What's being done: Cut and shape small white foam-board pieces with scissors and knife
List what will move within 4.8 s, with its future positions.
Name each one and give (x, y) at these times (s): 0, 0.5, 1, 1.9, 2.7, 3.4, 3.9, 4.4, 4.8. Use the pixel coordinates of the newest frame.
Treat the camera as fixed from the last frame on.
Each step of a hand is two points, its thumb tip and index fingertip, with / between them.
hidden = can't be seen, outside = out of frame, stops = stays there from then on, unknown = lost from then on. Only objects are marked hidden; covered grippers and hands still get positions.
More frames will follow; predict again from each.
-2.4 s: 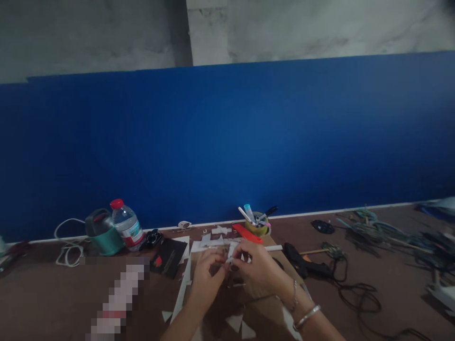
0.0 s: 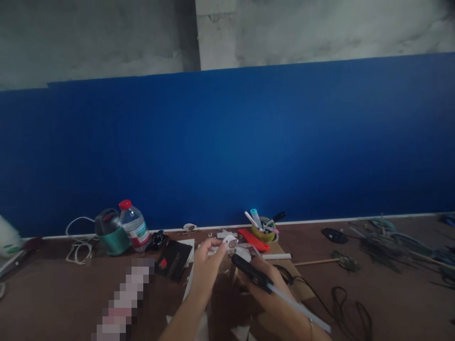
black hot glue gun: (253, 273) (253, 273) (253, 272) (254, 272) (255, 272) (253, 274) (253, 273) (287, 270) (305, 269)

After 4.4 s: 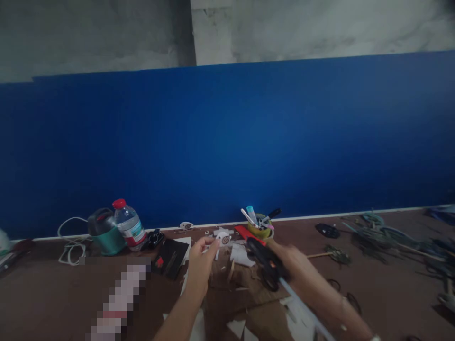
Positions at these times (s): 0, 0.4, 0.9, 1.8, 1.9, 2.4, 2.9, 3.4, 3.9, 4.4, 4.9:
black hot glue gun: (282, 265) (300, 263) stops
white foam-board cutout with round grille: (223, 240) (224, 241) (225, 241) (229, 244) (230, 245) (232, 247) (232, 246) (232, 247) (239, 238) (236, 241) (236, 243)
short thin foam-board strip: (231, 271) (231, 271) (231, 271) (237, 254) (238, 254) (237, 255) (237, 254) hidden hidden hidden hidden
left hand: (220, 240)/(219, 244) (222, 241)/(221, 245) (221, 240)/(220, 246) (226, 244)/(225, 249) (227, 245)/(225, 250) (228, 245)/(226, 250) (228, 245)/(226, 251) (230, 247)/(227, 251) (231, 247)/(225, 247) (232, 247)/(229, 251) (231, 248)/(228, 250)

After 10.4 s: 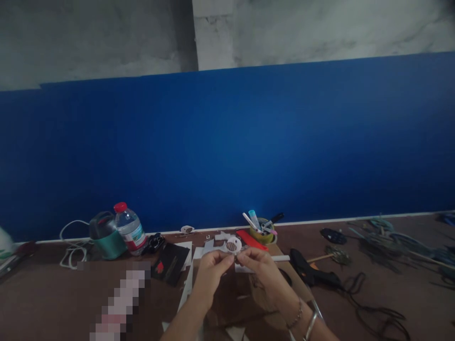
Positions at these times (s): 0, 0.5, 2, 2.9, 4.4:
left hand: (234, 256)/(233, 262) (233, 254)/(231, 259) (233, 256)/(234, 260) (229, 250)/(232, 256) (226, 250)/(226, 253)

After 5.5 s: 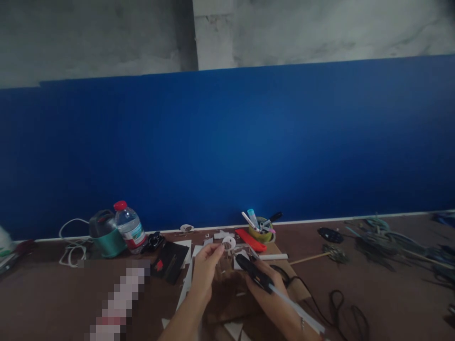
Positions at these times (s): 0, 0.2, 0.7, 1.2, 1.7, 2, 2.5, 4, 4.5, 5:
black hot glue gun: (255, 273) (255, 272) (254, 272) (255, 272) (256, 272) (255, 272) (255, 272) (254, 275) (252, 275) (308, 262)

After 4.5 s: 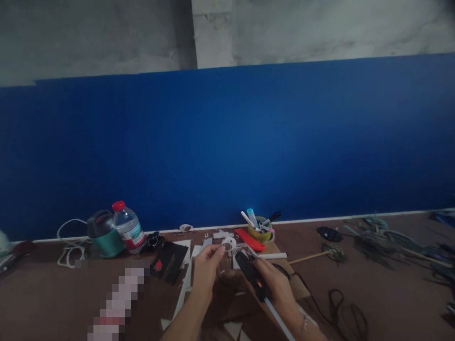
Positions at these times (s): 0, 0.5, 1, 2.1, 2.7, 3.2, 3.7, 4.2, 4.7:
black hot glue gun: (251, 275) (306, 261) (304, 266) stops
thin foam-board strip: hidden (221, 294) hidden (236, 250) (236, 249) (236, 249) (232, 252) stops
left hand: (223, 247)/(224, 249) (223, 246)/(222, 249) (219, 245)/(221, 247) (222, 247)/(222, 250) (224, 247)/(223, 249) (224, 247)/(223, 249) (223, 247)/(223, 249) (233, 255)/(231, 250) (232, 254)/(231, 258)
right hand: (251, 278)/(248, 277) (326, 270)/(307, 254) (258, 275)/(254, 278) (240, 250)/(238, 250) (241, 251)/(242, 250) (242, 250)/(242, 250) (236, 251)/(235, 252) (235, 250)/(240, 257) (235, 251)/(238, 256)

